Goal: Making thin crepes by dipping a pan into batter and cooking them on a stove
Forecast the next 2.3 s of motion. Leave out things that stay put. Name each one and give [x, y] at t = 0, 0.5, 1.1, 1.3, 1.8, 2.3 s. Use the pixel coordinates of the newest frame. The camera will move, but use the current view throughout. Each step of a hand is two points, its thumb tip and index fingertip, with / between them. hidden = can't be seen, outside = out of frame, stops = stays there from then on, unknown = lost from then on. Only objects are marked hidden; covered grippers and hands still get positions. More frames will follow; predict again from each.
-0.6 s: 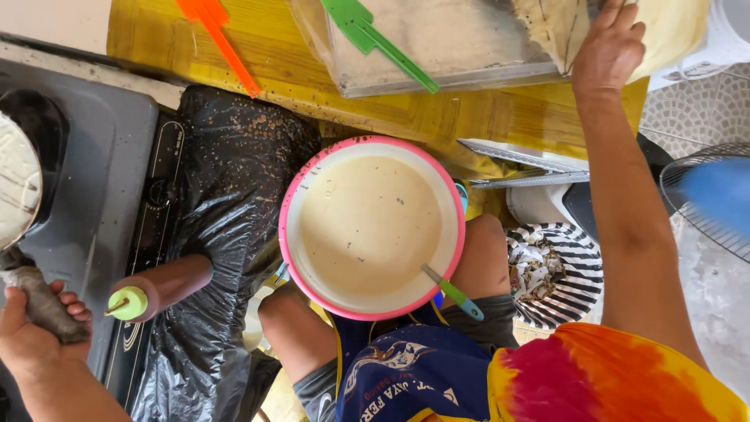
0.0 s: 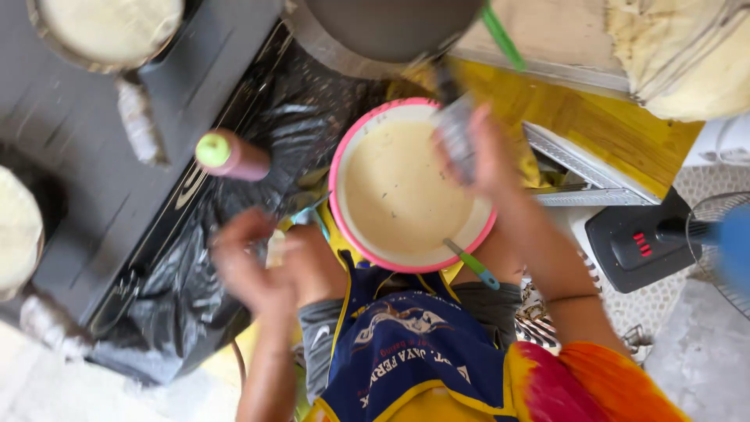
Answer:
empty black crepe pan with wrapped handle: [384, 14] [16, 308] [332, 202] [408, 220] [409, 212] [133, 235]
squeeze bottle of brown sauce with green cap: [232, 156] [232, 156] [416, 222] [452, 212] [498, 253] [259, 141]
left hand: [301, 238]/[264, 218] [201, 372]/[199, 373] [344, 301]/[339, 305] [393, 309]/[388, 309] [393, 307]/[387, 313] [261, 354]/[251, 357]
right hand: [490, 102]/[451, 137] [225, 202]/[248, 136] [406, 243]/[411, 189] [455, 223]/[460, 181] [482, 265]/[490, 220] [255, 158]/[266, 107]

